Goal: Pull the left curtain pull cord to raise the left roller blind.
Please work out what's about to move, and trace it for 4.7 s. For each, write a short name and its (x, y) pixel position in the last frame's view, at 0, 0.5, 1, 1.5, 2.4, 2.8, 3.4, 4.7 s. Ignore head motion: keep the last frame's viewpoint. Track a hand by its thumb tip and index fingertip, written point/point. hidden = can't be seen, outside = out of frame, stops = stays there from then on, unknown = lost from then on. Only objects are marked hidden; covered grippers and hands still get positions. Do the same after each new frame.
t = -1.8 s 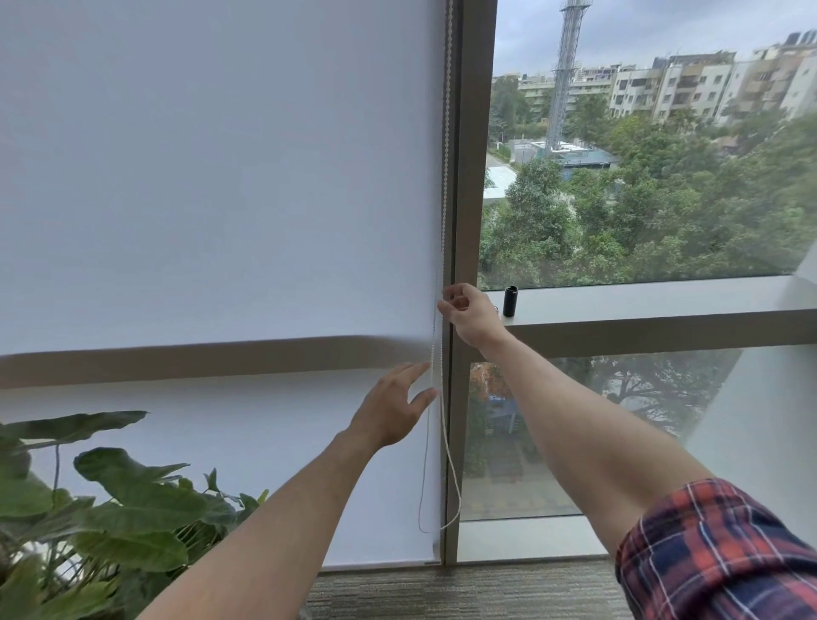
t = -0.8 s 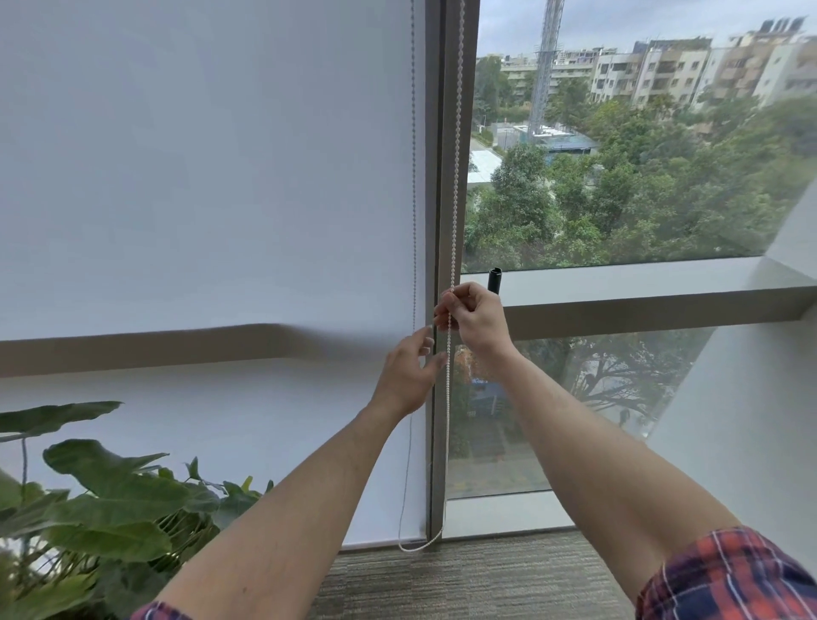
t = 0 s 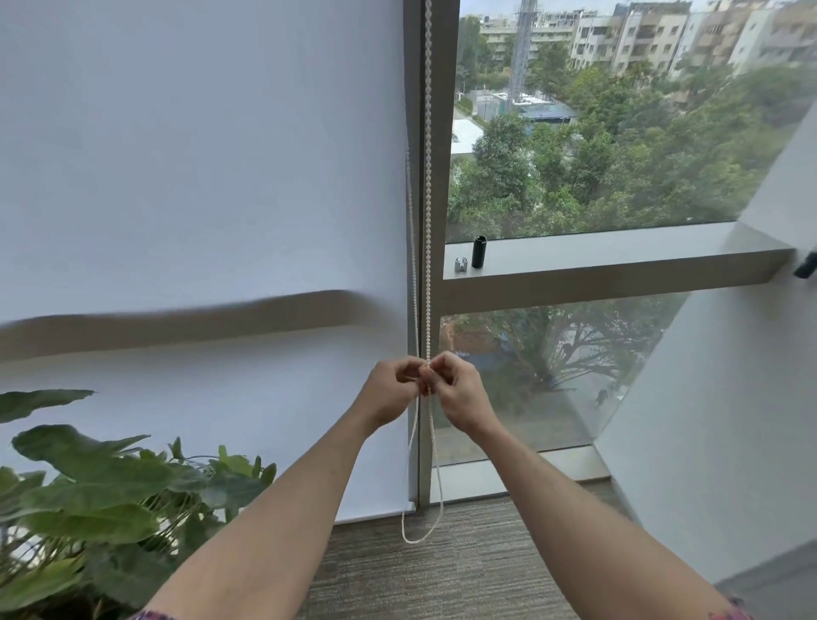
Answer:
white beaded pull cord loop: (426, 307) (438, 291) (432, 253) (425, 271) (429, 274) (437, 280) (431, 284) (421, 259)
wide white roller blind: (204, 266) (204, 266) (204, 266) (198, 256) (185, 272) (194, 276) (187, 264) (179, 256)
left hand: (416, 388)/(434, 378) (422, 258)/(392, 235) (441, 225)/(445, 225) (431, 259)/(438, 266) (430, 320)/(440, 329) (446, 361)/(444, 374) (423, 223)/(466, 245) (418, 298)/(432, 334)
right hand: (424, 372)/(426, 380) (435, 366)/(434, 373) (447, 360)/(445, 365) (440, 315)/(455, 296) (431, 221)/(416, 243) (436, 268)/(427, 295) (433, 340)/(429, 365) (418, 202)/(395, 224)

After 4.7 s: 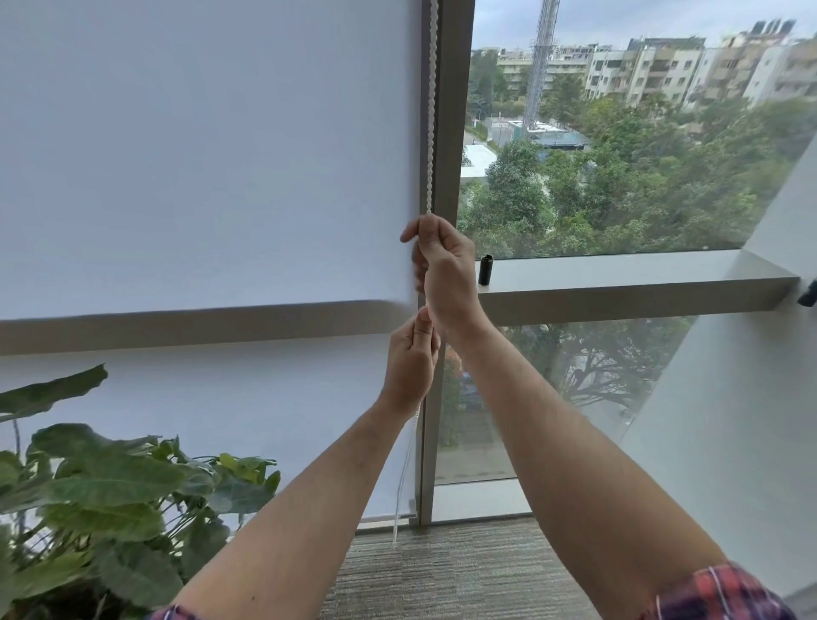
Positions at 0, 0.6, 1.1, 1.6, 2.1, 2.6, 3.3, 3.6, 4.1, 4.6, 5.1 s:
white beaded pull cord loop: (426, 275) (440, 296) (443, 285) (436, 296) (424, 298) (426, 292) (430, 292) (433, 280) (425, 296) (438, 290) (436, 299)
wide white roller blind: (209, 265) (216, 263) (213, 259) (210, 257) (207, 248) (208, 247) (211, 248) (213, 242) (214, 243) (218, 248) (214, 240)
left hand: (423, 311)/(435, 345) (412, 296)/(439, 304) (443, 265)/(471, 270) (436, 264)/(461, 291) (422, 338)/(442, 361) (429, 366)/(446, 393) (418, 246)/(453, 259) (430, 250)/(459, 276) (424, 293)/(441, 326) (432, 346)/(438, 376) (414, 365)/(444, 370)
right hand: (425, 224)/(403, 242) (432, 323)/(424, 346) (433, 356)/(424, 381) (422, 384)/(409, 405) (438, 351)/(417, 328) (423, 271)/(411, 294) (428, 328)/(417, 351) (429, 366)/(423, 389) (445, 353)/(411, 367) (439, 260)/(411, 282) (429, 328)/(419, 353)

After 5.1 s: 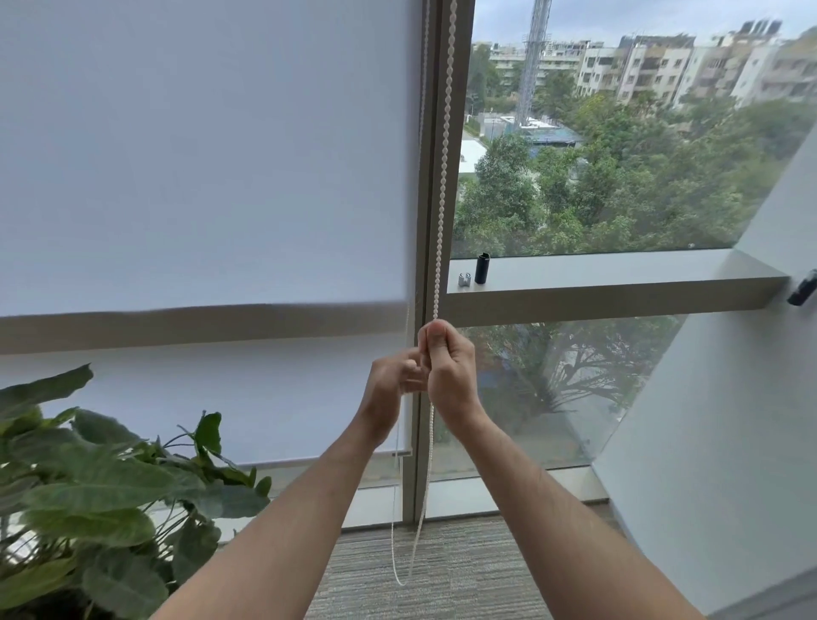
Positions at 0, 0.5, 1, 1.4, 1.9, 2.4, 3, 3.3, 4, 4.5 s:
white beaded pull cord loop: (437, 297) (437, 281) (428, 294) (433, 290) (436, 274) (433, 299) (432, 286) (436, 296) (433, 282) (423, 299)
wide white roller blind: (207, 235) (209, 225) (211, 218) (207, 221) (195, 212) (208, 211) (206, 208) (196, 189) (203, 191) (197, 178)
left hand: (414, 364)/(444, 369) (432, 250)/(465, 270) (427, 293)/(446, 322) (433, 299)/(448, 327) (434, 347)/(440, 376) (408, 347)/(436, 364) (431, 242)/(456, 281) (435, 300)/(450, 338) (436, 367)/(447, 398) (405, 349)/(416, 372)
right hand: (430, 326)/(420, 352) (425, 387)/(419, 414) (435, 392)/(409, 400) (457, 245)/(420, 249) (435, 269)/(417, 293) (427, 345)/(421, 369) (417, 386)/(411, 411) (420, 431)/(410, 450) (432, 265)/(417, 291) (416, 335)/(409, 359)

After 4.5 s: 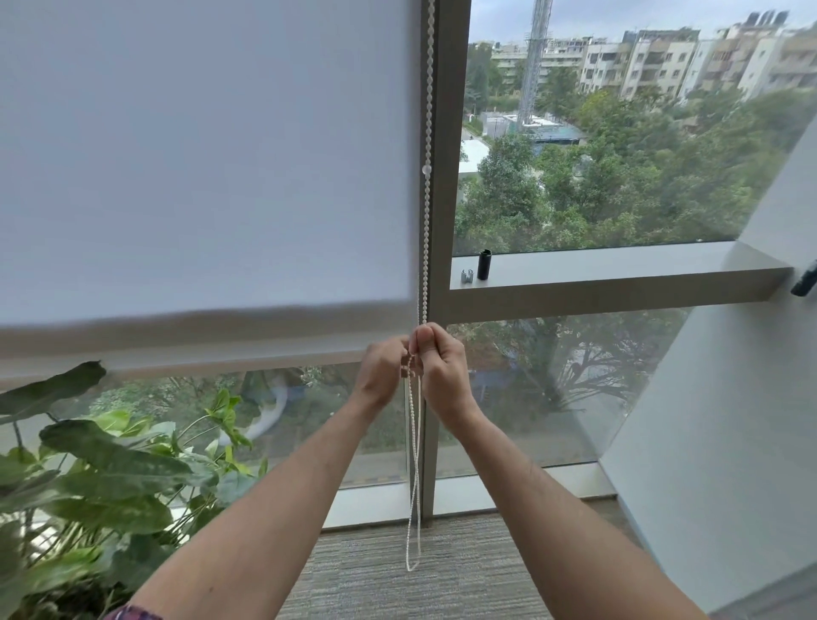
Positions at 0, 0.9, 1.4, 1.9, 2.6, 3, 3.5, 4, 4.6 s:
white beaded pull cord loop: (425, 294) (423, 279) (432, 287) (435, 265) (424, 275) (425, 290) (443, 269) (444, 281) (437, 268)
wide white roller blind: (209, 183) (223, 169) (220, 159) (220, 144) (224, 130) (220, 122) (221, 102) (222, 93) (223, 63)
left hand: (408, 344)/(420, 366) (422, 261)/(439, 294) (431, 329)/(445, 358) (443, 357)/(449, 389) (424, 264)/(447, 286) (423, 321)/(439, 341) (438, 345)/(453, 367) (407, 342)/(430, 337) (438, 260)/(464, 279)
right hand: (419, 329)/(412, 352) (409, 386)/(398, 405) (452, 262)/(417, 265) (438, 266)/(425, 289) (425, 355)/(423, 381) (439, 331)/(421, 335) (445, 243)/(427, 272) (441, 315)/(432, 341) (426, 363)/(425, 388)

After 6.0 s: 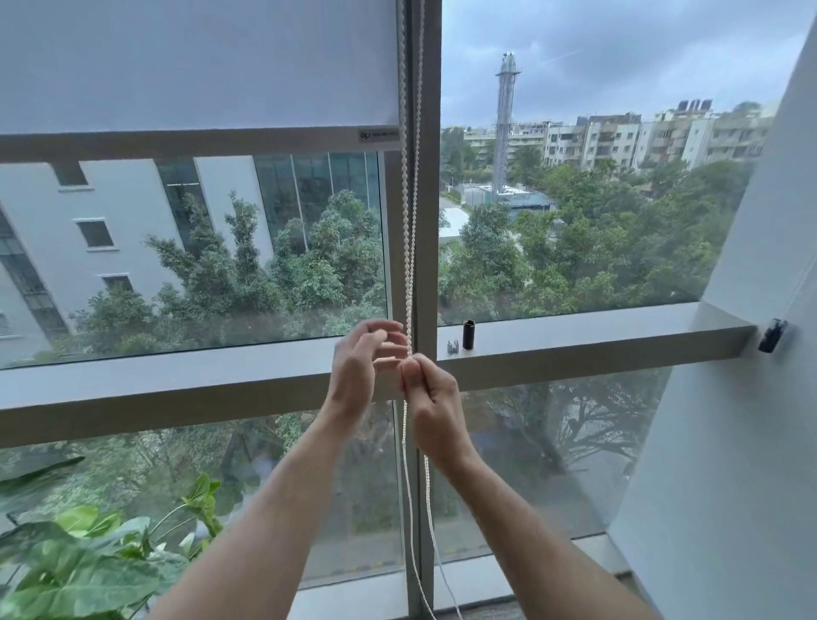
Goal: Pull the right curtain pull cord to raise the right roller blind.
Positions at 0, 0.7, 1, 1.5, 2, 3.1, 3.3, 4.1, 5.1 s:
white beaded pull cord loop: (408, 313) (401, 227) (411, 220) (412, 167) (406, 112) outside outside outside outside
wide white roller blind: (199, 73) outside outside outside outside outside hidden hidden hidden
left hand: (383, 336)/(404, 334) (396, 186)/(425, 206) (413, 273)/(437, 294) (392, 270)/(429, 303) outside (397, 57)/(444, 65) (408, 111)/(435, 171) outside (415, 89)/(453, 131)
right hand: (405, 361)/(402, 390) (432, 294)/(394, 299) (426, 121)/(387, 133) (413, 101)/(390, 129) (405, 201)/(390, 236) outside outside (410, 44)/(370, 103) outside

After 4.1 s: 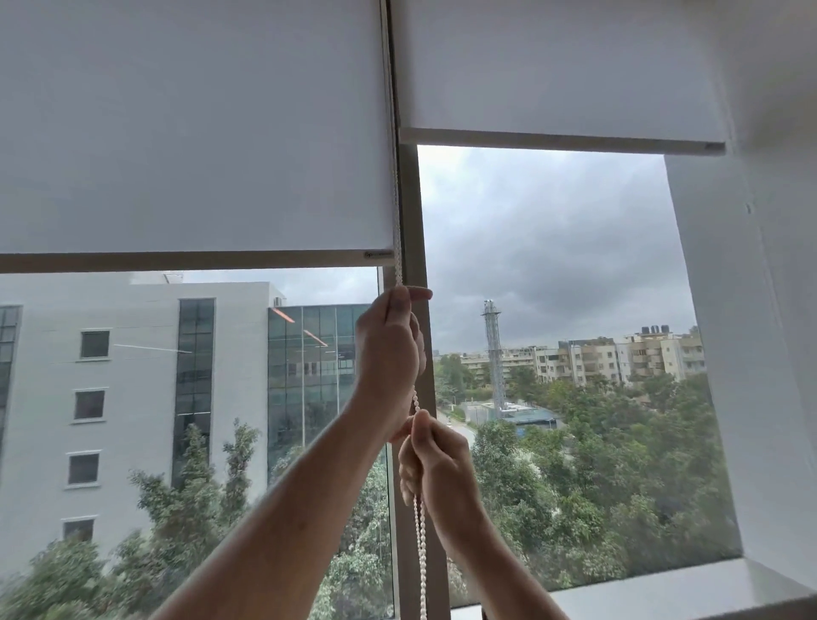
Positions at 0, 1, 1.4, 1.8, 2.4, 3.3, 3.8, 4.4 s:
white beaded pull cord loop: (406, 332) (402, 307) (407, 294) (407, 307) (385, 277) (390, 244) (396, 245) (404, 221)
wide white roller blind: (193, 130) (157, 70) (159, 50) (167, 52) outside outside outside outside
left hand: (402, 293)/(434, 298) (418, 434)/(446, 473) (356, 315)/(400, 339) (396, 202)/(430, 224) (382, 297)/(419, 310) (343, 208)/(374, 239) (391, 183)/(418, 200) (412, 289)/(444, 315)
right hand: (413, 411)/(387, 443) (399, 277)/(368, 285) (409, 302)/(383, 325) (405, 328)/(389, 363) (400, 182)/(372, 207) (386, 248)/(362, 274) (421, 289)/(389, 325) (400, 155)/(376, 167)

